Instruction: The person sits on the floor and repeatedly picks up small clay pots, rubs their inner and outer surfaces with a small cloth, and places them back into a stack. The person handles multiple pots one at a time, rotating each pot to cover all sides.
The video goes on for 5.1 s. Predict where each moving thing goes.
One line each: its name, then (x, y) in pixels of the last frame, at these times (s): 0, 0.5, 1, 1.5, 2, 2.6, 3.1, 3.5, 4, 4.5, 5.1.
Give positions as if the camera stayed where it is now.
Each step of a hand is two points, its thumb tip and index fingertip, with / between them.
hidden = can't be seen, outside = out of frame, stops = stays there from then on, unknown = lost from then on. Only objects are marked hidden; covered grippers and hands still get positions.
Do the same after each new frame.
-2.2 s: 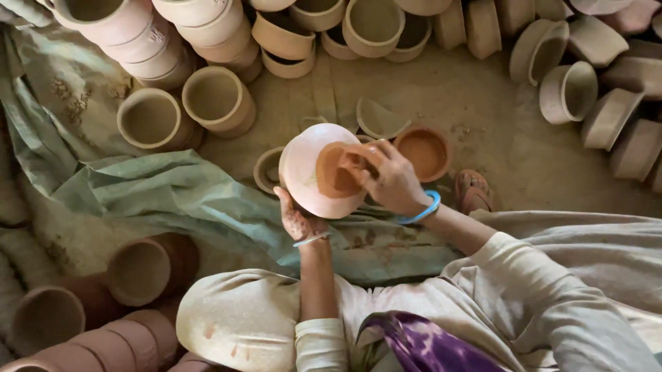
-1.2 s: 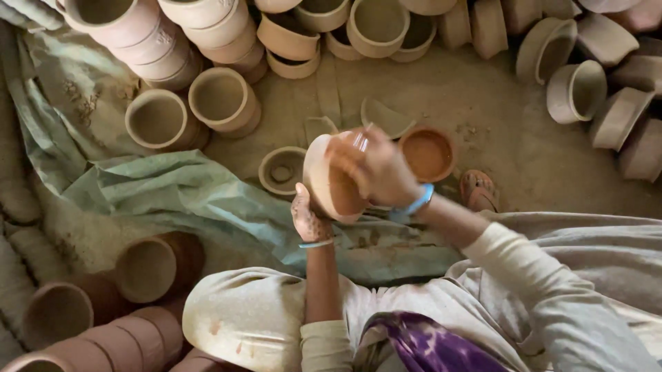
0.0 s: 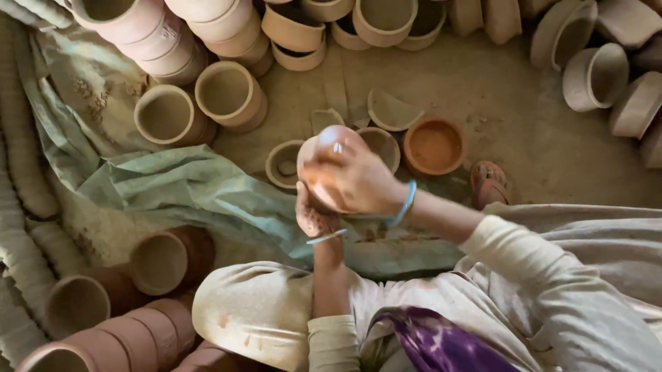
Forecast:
small clay pot: (333, 168) (314, 162) (344, 184) (315, 160) (338, 172) (340, 184) (359, 183) (362, 194) (363, 188) (362, 191) (357, 187)
small orange-stained cloth: (321, 174) (353, 196) (342, 140) (355, 189) (346, 128) (355, 165) (372, 133) (371, 160) (366, 180) (367, 187) (366, 211)
left hand: (295, 186)/(312, 170) (278, 190)/(288, 167) (286, 187)/(309, 165) (273, 191)/(286, 166) (292, 185)/(307, 164) (292, 184)/(331, 156) (318, 187)/(351, 175) (300, 180)/(356, 165) (302, 184)/(355, 176) (303, 183)/(358, 179) (304, 178)/(360, 169)
right hand: (326, 186)/(305, 176) (364, 203)/(349, 195) (361, 144)/(336, 141) (362, 199)/(346, 190) (343, 130)/(333, 112) (352, 181)/(352, 157) (373, 144)/(381, 127) (377, 161)/(373, 142) (381, 191)/(355, 187) (383, 200)/(355, 195) (384, 223)/(359, 215)

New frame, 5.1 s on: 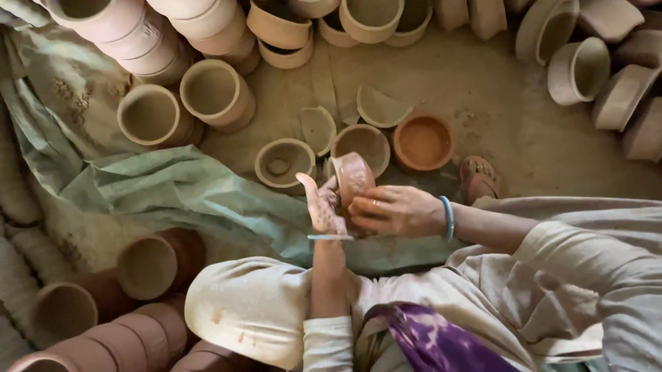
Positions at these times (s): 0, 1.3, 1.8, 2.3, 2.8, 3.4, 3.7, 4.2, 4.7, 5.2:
small orange-stained cloth: (361, 210) (357, 185) (361, 195) (361, 198) (366, 190) (378, 181) (374, 175) (359, 181) (363, 212) (362, 212)
left hand: (298, 178)/(354, 167) (290, 183)/(344, 176) (286, 185)/(348, 171) (291, 181)/(348, 170) (284, 184)/(343, 163) (285, 186)/(329, 163) (278, 186)/(338, 161) (289, 185)/(345, 165) (292, 187)/(346, 165) (287, 187)/(344, 172)
right hand: (379, 221)/(354, 214) (373, 205)/(345, 200) (377, 213)/(352, 210) (373, 208)/(354, 210) (380, 200)/(356, 199) (383, 198)/(362, 193) (386, 185)/(357, 178) (373, 196)/(345, 188) (378, 225)/(354, 219) (377, 231)/(358, 224)

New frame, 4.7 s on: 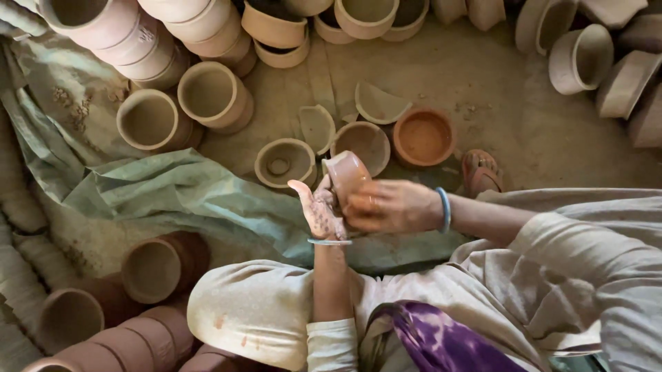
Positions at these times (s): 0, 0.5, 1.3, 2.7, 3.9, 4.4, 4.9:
small clay pot: (349, 186) (346, 187) (355, 182) (357, 188) (344, 116) (363, 135) (355, 139)
small orange-stained cloth: (359, 207) (358, 207) (359, 159) (370, 152) (420, 71) (402, 88) (364, 108)
left hand: (288, 183)/(342, 159) (283, 183)/(340, 166) (292, 191)/(345, 179) (302, 194)/(347, 179) (339, 101)/(341, 102) (381, 159)/(384, 154) (323, 149)/(325, 129)
right hand: (374, 220)/(350, 215) (374, 226)/(355, 219) (370, 179)/(349, 179) (372, 172)/(357, 165) (426, 83)/(422, 60) (410, 95)/(409, 76) (360, 108)/(359, 103)

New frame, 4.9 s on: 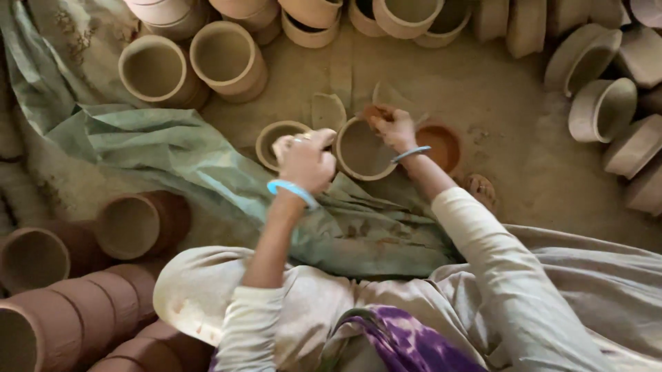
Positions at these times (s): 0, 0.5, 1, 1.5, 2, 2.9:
small orange-stained cloth: (375, 117) (396, 145) (323, 152) (383, 135) (347, 121) (446, 122)
left hand: (325, 154)/(331, 134) (279, 160)/(284, 138) (269, 159)/(275, 136) (266, 160)/(270, 136) (267, 159)/(273, 132) (282, 164)/(295, 135)
right hand: (371, 117)/(372, 111) (399, 160)/(387, 154) (335, 168)/(323, 164) (386, 144)/(375, 136) (348, 130)/(348, 114) (450, 142)/(436, 131)

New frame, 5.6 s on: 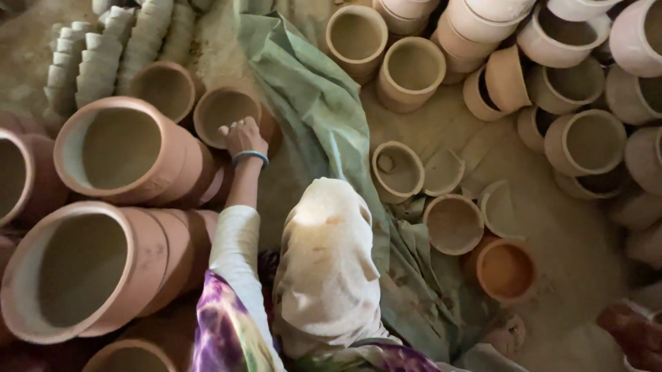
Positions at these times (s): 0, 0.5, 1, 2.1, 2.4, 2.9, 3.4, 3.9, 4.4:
small clay pot: (229, 118) (206, 131) stops
small clay pot: (414, 68) (414, 68) (415, 77) (437, 284) (407, 298) (414, 303) (412, 305) (435, 264) (455, 255)
small orange-stained cloth: hidden hidden outside outside (619, 286) (511, 271) (529, 281) (564, 294) (537, 311)
left hand: (252, 132)/(253, 128) (299, 106)/(282, 76) (442, 103)/(432, 94) (439, 260)/(449, 258) (430, 270)/(422, 275) (433, 271)/(420, 283) (434, 275)/(418, 284) (411, 238)/(422, 249) (429, 235)/(457, 236)

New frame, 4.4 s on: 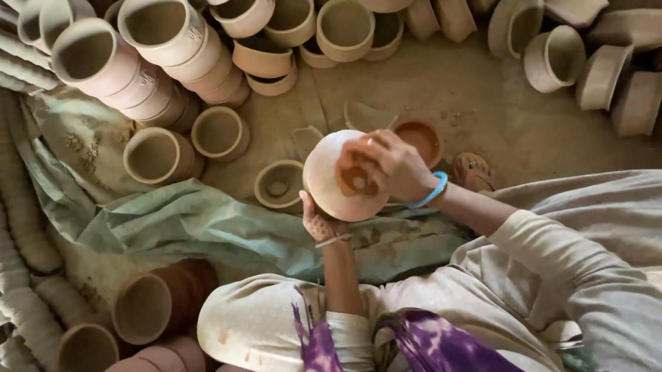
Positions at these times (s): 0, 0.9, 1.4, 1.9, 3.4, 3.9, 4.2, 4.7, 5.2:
small clay pot: (346, 176) (335, 178) (339, 180) (336, 180) (332, 187) (328, 174) (326, 174) (330, 176) (342, 186)
small orange-stained cloth: (357, 163) (345, 156) (342, 173) (358, 218) (359, 149) (338, 192) (353, 195) (371, 148) (328, 144)
left hand: (300, 192)/(317, 170) (290, 200)/(306, 175) (294, 201)/(315, 178) (295, 195)/(313, 176) (291, 204)/(301, 184) (288, 204)/(300, 180) (287, 205)/(298, 181) (288, 204)/(298, 180) (300, 200)/(317, 178)
right hand: (366, 170)/(351, 153) (347, 168)/(338, 151) (345, 178)/(334, 160) (371, 225)/(350, 220) (366, 157)/(352, 144) (345, 199)/(324, 189) (357, 201)/(343, 192) (367, 158)/(360, 143) (330, 157)/(320, 144)

